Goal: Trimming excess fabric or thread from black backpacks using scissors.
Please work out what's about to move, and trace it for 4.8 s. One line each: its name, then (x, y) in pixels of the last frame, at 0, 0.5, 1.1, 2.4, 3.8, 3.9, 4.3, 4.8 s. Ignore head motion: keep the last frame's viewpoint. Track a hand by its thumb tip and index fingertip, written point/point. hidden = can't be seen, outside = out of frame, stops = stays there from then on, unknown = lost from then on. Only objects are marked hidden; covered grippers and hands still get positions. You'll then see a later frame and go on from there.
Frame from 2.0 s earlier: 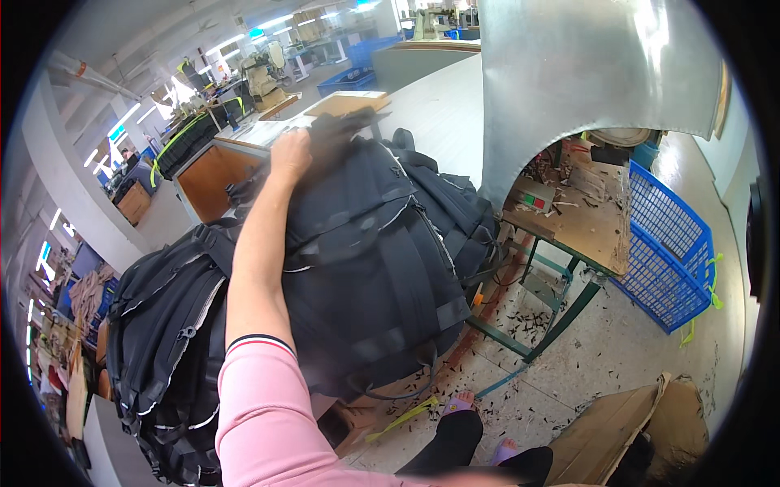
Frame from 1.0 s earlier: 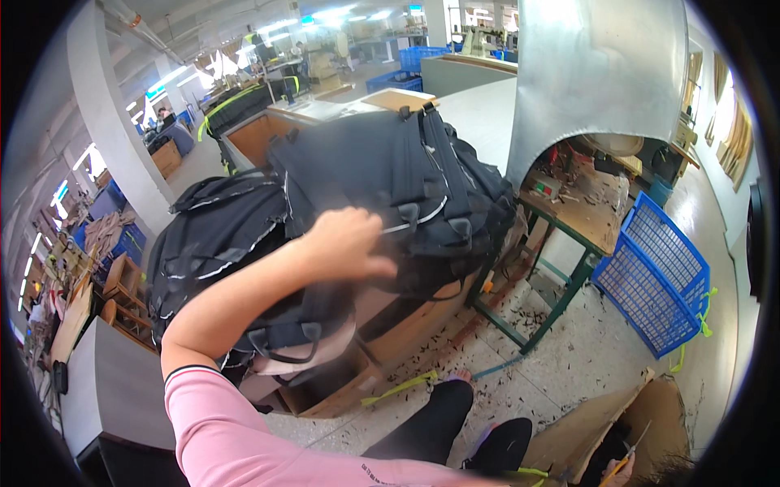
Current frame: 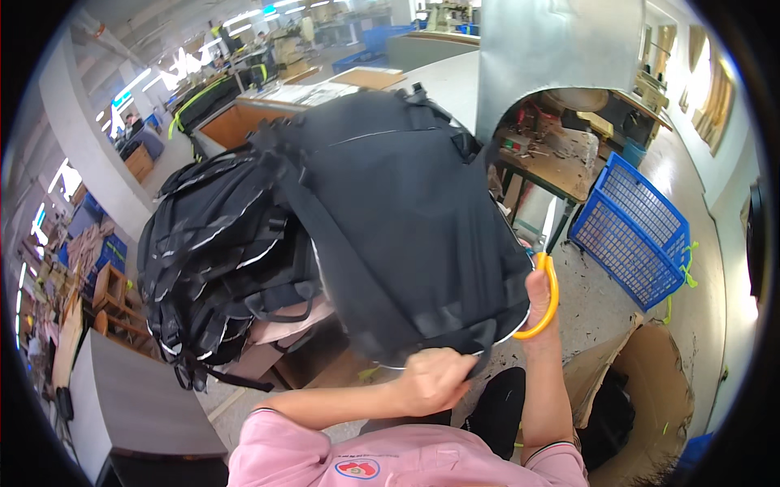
scissors with yellow and blue handles: (540, 262) (608, 387) (573, 390) (562, 381) (576, 351) (565, 338) (558, 405) (575, 440)
black backpack panel: (408, 237) (468, 378) (509, 411) (477, 398) (490, 394) (493, 387) (483, 398) (491, 408)
left hand: (463, 381)/(473, 360) (522, 351)/(537, 299) (477, 359)/(530, 300) (474, 356)/(477, 338) (484, 356)/(487, 337) (509, 366)/(512, 348) (444, 333)/(445, 315) (469, 319)/(468, 301)
right hand: (537, 271)/(515, 245) (564, 411)/(577, 363) (543, 411)/(542, 364) (539, 408)/(564, 367) (549, 388)/(569, 345) (538, 370)/(554, 329) (533, 418)/(545, 394) (545, 457)/(578, 423)

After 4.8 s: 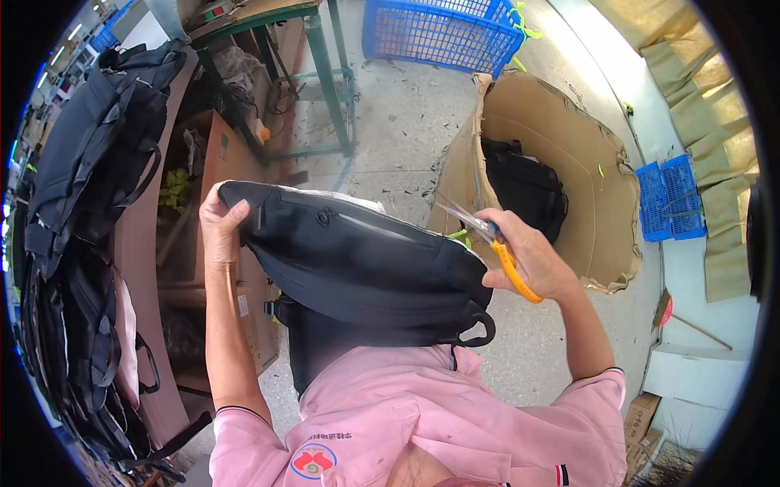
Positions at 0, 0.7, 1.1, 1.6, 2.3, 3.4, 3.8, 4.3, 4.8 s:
scissors with yellow and blue handles: (497, 243) (496, 247) (495, 251) (453, 246) (439, 270) (405, 270) (396, 263) (377, 258) (356, 258)
black backpack panel: (366, 270) (361, 271) (356, 276) (349, 293) (333, 320) (315, 323) (314, 321) stops
left hand: (250, 202)/(240, 185) (242, 215)/(231, 197) (236, 226)/(224, 210) (226, 260)/(212, 244) (220, 301)/(202, 285) (227, 300)/(207, 284) (232, 298)/(211, 281) (235, 296)/(214, 280) (238, 294)/(218, 278)
right hand: (475, 286)/(483, 221) (485, 286)/(492, 240) (487, 298)/(488, 242) (450, 297)/(451, 228) (436, 325)/(433, 249) (405, 311)/(403, 252) (398, 306)/(392, 243) (380, 301)/(373, 234) (358, 301)/(356, 238)

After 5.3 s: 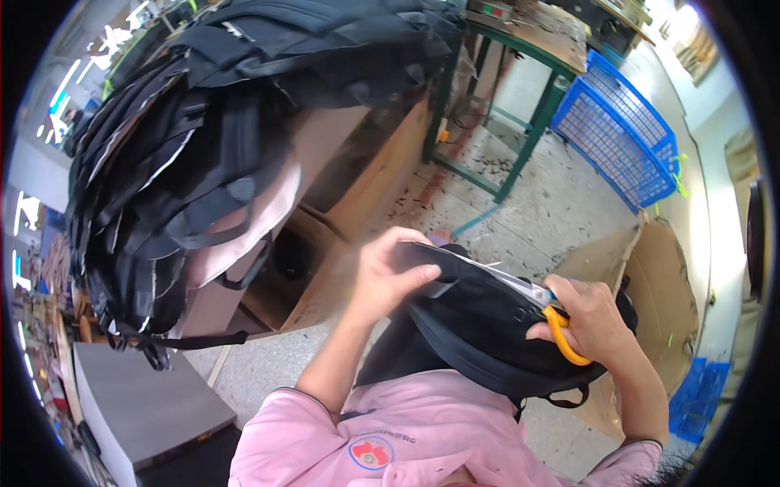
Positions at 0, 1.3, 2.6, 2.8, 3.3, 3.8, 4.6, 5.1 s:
scissors with yellow and blue handles: (547, 304) (637, 239) (597, 307) (599, 299) (605, 293) (600, 298) (605, 322) (591, 317)
black backpack panel: (494, 331) (593, 342) (552, 320) (550, 318) (554, 317) (553, 323) (544, 322) (534, 317)
left hand: (436, 272)/(425, 246) (572, 282)/(596, 189) (538, 274)/(539, 257) (539, 276)/(542, 254) (546, 277)/(546, 258) (542, 282)/(550, 262) (517, 265)/(511, 243) (501, 258)/(493, 231)
right hand: (525, 341)/(547, 293) (601, 284)/(610, 219) (575, 325)/(602, 286) (576, 326)/(610, 279) (586, 317)/(613, 275) (583, 322)/(611, 285) (585, 355)/(609, 302) (571, 342)/(595, 300)

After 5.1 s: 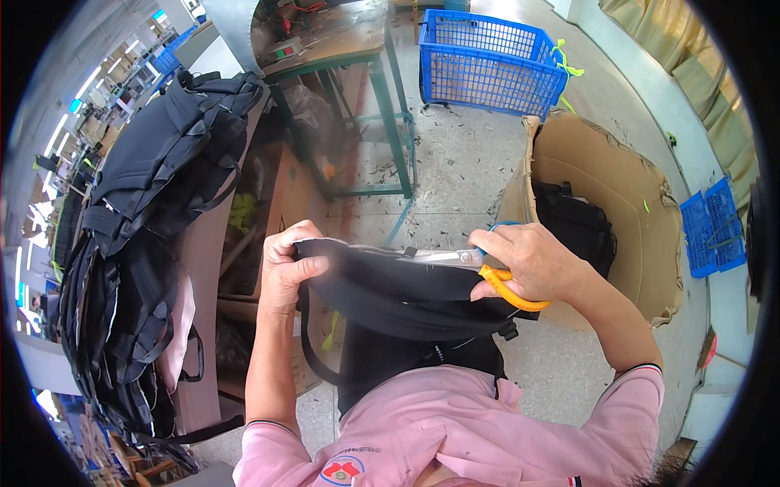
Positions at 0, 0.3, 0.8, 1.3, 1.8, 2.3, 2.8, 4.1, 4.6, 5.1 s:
scissors with yellow and blue handles: (481, 263) (473, 262) (505, 239) (497, 264) (484, 267) (470, 263) (465, 266) (523, 318) (527, 301) (489, 287)
black backpack panel: (408, 298) (405, 299) (406, 297) (405, 300) (400, 298) (398, 297) (399, 299) (414, 285) (422, 291) (406, 290)
left hand: (331, 269)/(326, 250) (334, 270)/(328, 251) (325, 271)/(321, 254) (318, 271)/(316, 253) (317, 271)/(316, 252) (323, 271)/(319, 257) (325, 269)/(320, 259) (332, 205)/(337, 191) (333, 215)/(331, 206) (328, 228)/(326, 217)
right hand: (474, 298)/(476, 245) (468, 300)/(474, 244) (492, 285)/(495, 224) (493, 309)/(488, 247) (478, 300)/(483, 254) (468, 301)/(470, 244) (460, 294)/(469, 256) (504, 348)/(516, 301) (514, 338)/(522, 286) (482, 322)/(487, 282)

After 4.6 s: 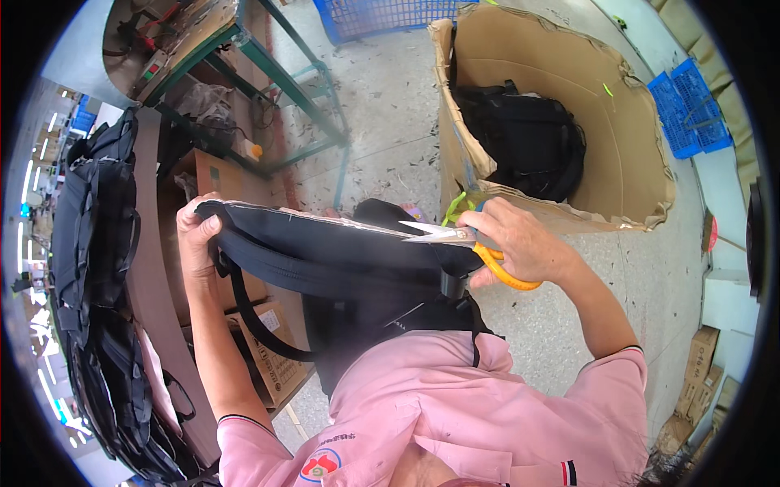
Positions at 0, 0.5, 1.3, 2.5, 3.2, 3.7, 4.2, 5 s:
scissors with yellow and blue handles: (475, 241) (420, 237) (410, 239) hidden (295, 106) (327, 224) (425, 203) (432, 224)
black backpack panel: (347, 262) (324, 265) (317, 269) hidden (445, 161) stops
black backpack panel: (85, 225) (85, 225) (85, 225) (85, 225) (97, 247) (293, 321) (337, 305) (331, 313)
left hand: (221, 221)/(222, 209) (222, 237)/(222, 223) (227, 234)/(227, 224) (136, 167)/(98, 153) (127, 291)/(100, 279) (225, 338)/(147, 281) (257, 282)/(255, 263) (259, 303)/(248, 280)
right hand: (471, 288)/(464, 223) (422, 282)/(417, 232) (408, 280)/(405, 232) unknown

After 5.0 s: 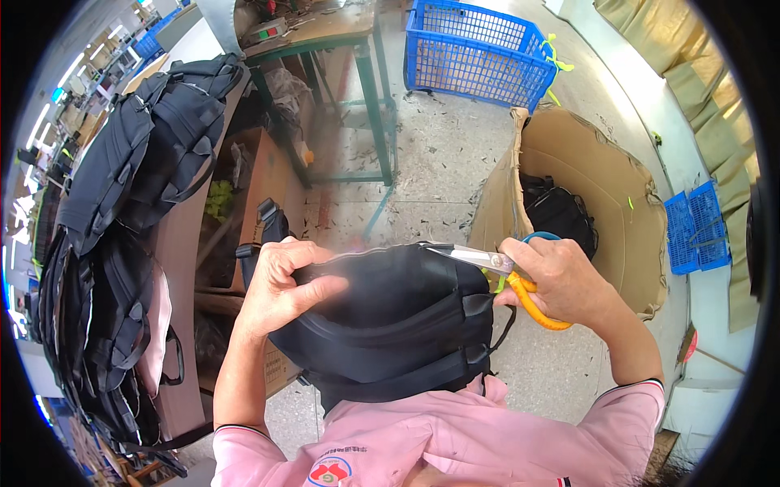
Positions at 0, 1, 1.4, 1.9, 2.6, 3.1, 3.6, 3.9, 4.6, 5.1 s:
scissors with yellow and blue handles: (511, 269) (490, 272) (477, 252) (460, 270) (503, 264) (491, 282) (487, 293) (475, 288) (459, 289) (440, 297)
black backpack panel: (390, 323) (392, 340) (392, 334) (382, 337) (391, 327) (391, 335) (383, 344) (383, 341) (373, 345) (365, 352)
left hand: (347, 291)/(338, 268) (341, 322)/(329, 294) (342, 313)/(334, 288) (262, 334)/(248, 304) (240, 287)/(235, 271) (227, 304)/(223, 284) (224, 316)/(218, 295) (228, 318)/(222, 300) (235, 324)/(226, 307) (240, 335)/(228, 318)
right hand: (496, 306)/(507, 254) (485, 312)/(482, 252) (466, 319)/(453, 241) (448, 302)/(428, 260) (499, 331)/(482, 245) (497, 346)/(479, 263) (492, 350)/(479, 272) (479, 348)/(473, 276) (462, 337)/(462, 276) (444, 344)/(442, 285)

